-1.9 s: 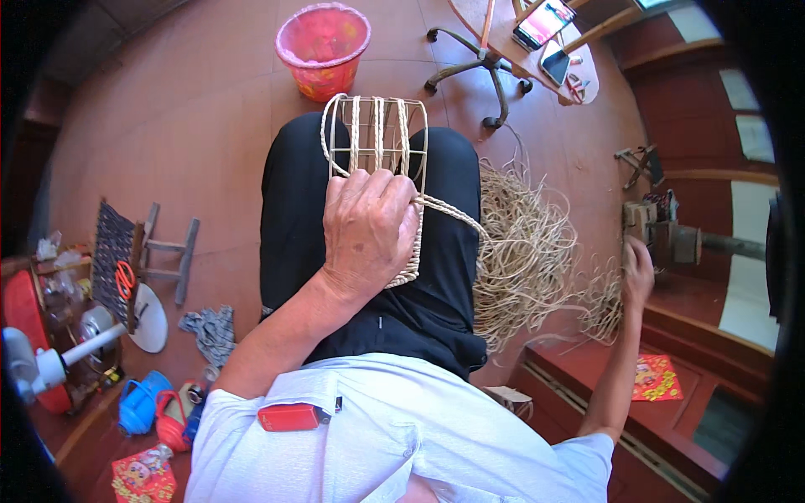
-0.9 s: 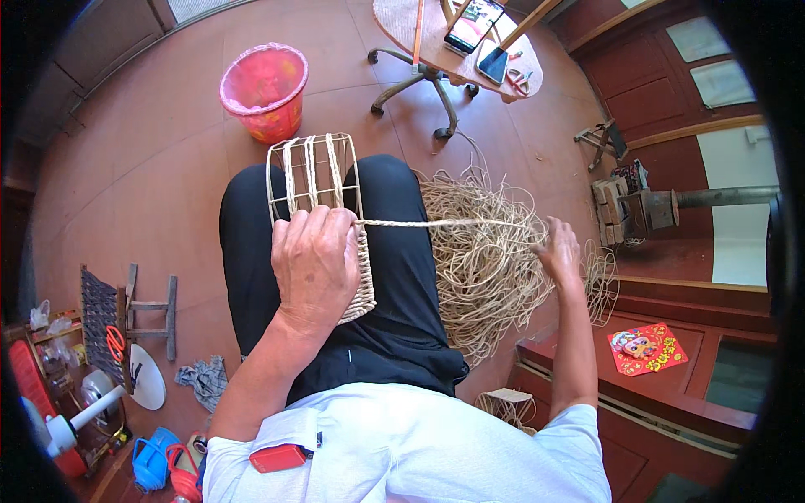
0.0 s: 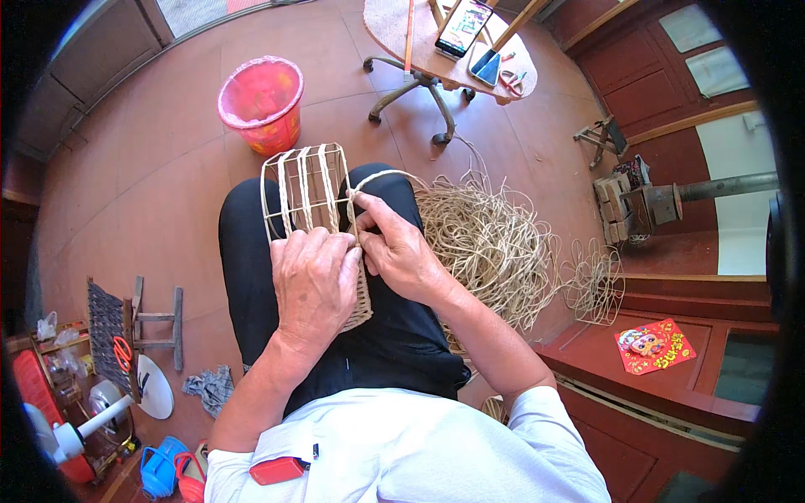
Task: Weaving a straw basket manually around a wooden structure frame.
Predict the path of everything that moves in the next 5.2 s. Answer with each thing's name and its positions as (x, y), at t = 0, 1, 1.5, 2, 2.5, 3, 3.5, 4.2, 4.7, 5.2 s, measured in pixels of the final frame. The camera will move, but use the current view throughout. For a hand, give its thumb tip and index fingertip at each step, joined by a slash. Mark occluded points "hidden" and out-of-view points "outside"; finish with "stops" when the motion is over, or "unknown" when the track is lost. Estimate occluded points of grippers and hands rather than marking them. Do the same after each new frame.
long twisted straw cord: (387, 174) (525, 251) (370, 223) (471, 234) (391, 241) (452, 212) (379, 203) (384, 203) (376, 210) (306, 231)
left hand: (354, 251)/(349, 243) (369, 236)/(360, 237) (345, 239)/(333, 245) (339, 242)/(330, 245) (343, 242)/(333, 244) (342, 239)/(331, 244) (343, 233)/(328, 240) (346, 214)/(340, 207) (346, 225)/(341, 178) (272, 253)/(272, 219)
right hand: (363, 233)/(352, 190) (646, 293)/(646, 301) (384, 230)/(379, 204) (601, 264)/(609, 268) (414, 253)/(409, 219) (556, 209)/(559, 204) (414, 261)/(403, 238) (362, 251)/(351, 235) (361, 250)/(354, 240) (356, 248)/(340, 235)

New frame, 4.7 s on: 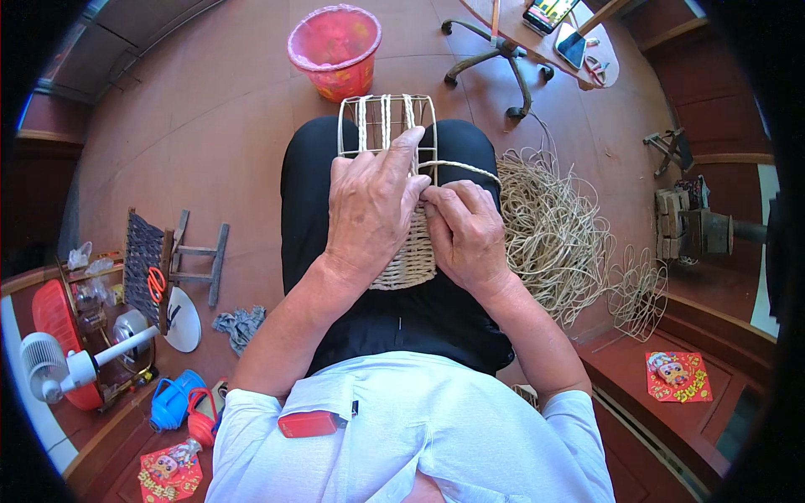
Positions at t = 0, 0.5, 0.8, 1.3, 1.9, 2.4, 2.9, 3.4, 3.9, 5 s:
partly woven straw basket frame: (390, 191) (388, 191) (386, 190) (388, 191) (394, 191) (400, 191) (404, 176) (403, 174) (395, 169) (400, 165)
long twisted straw cord: (459, 166) (381, 176) (341, 139) (466, 207) (449, 210) (356, 210) (277, 215) (329, 210) (241, 201) (326, 214)
left hand: (420, 178)/(423, 128) (336, 196)/(341, 160) (298, 142)/(298, 134) (356, 151)/(345, 116) (371, 212)/(373, 162) (337, 228)/(339, 193) (179, 201)/(186, 195) (300, 208)/(307, 198) (120, 171)/(122, 176) (306, 209)/(306, 210)
right hand: (431, 207)/(427, 194) (427, 204)/(414, 186) (389, 228)/(380, 190) (376, 242)/(381, 192) (392, 244)/(386, 223) (388, 248)/(384, 228) (348, 242)/(366, 248) (338, 235)/(357, 244) (334, 240)/(351, 252) (336, 242)/(357, 255)

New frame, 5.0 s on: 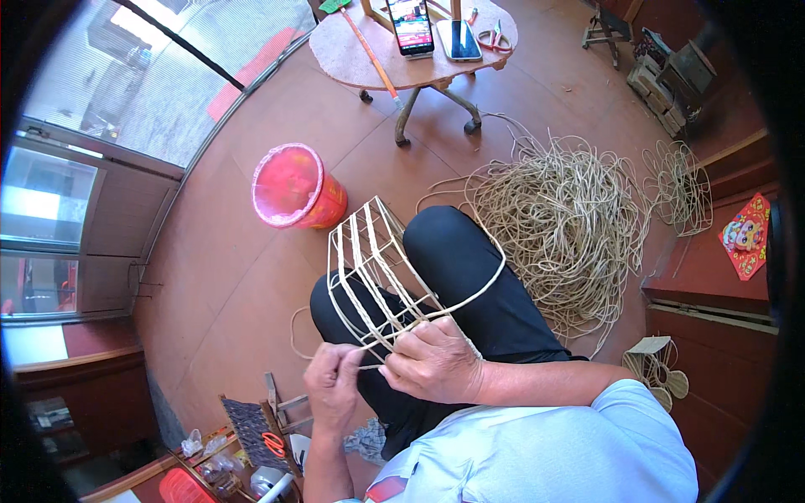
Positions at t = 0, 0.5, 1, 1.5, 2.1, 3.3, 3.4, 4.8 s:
partly woven straw basket frame: (395, 289) (398, 292) (399, 289) (395, 290) (406, 316) (406, 323) stops
long twisted straw cord: (371, 346) (339, 348) (306, 356) (331, 373) (329, 344) (412, 341) (416, 324) (455, 395)
left hand: (353, 352)/(355, 351) (310, 348)/(304, 334) (224, 391)/(228, 397) (350, 380)/(347, 367) (385, 347)/(373, 318) (339, 402)/(332, 371) (303, 403)/(304, 374) (386, 375)/(377, 360)
right hand: (388, 367)/(408, 369) (389, 367)/(405, 367) (386, 366)/(401, 362) (386, 364)/(400, 362) (413, 341)/(393, 340) (560, 194)/(550, 205) (592, 137)/(578, 146) (560, 218)/(554, 211)

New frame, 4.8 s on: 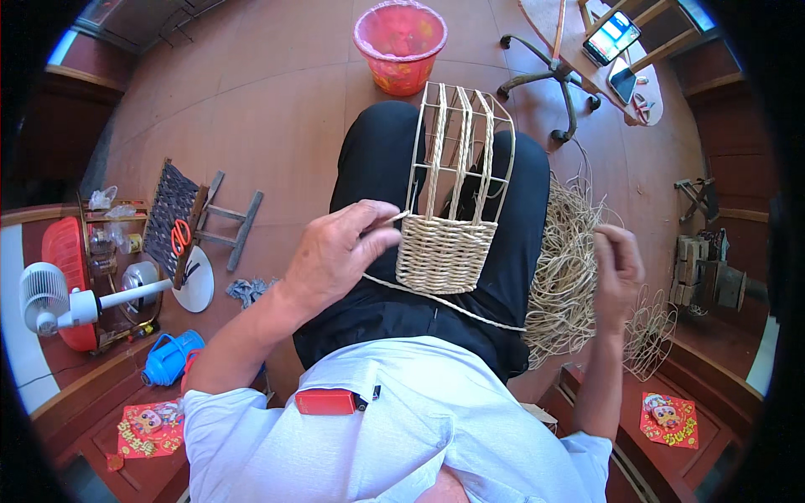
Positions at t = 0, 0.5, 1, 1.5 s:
long twisted straw cord: (428, 297) (438, 297) (441, 298) (445, 301)
left hand: (382, 227)/(385, 207) (404, 199)/(402, 196) (407, 204)/(419, 196) (394, 215)/(394, 183)
right hand: (600, 241)/(600, 233) (483, 223)/(483, 214) (490, 228)/(492, 222) (577, 152)/(592, 132)

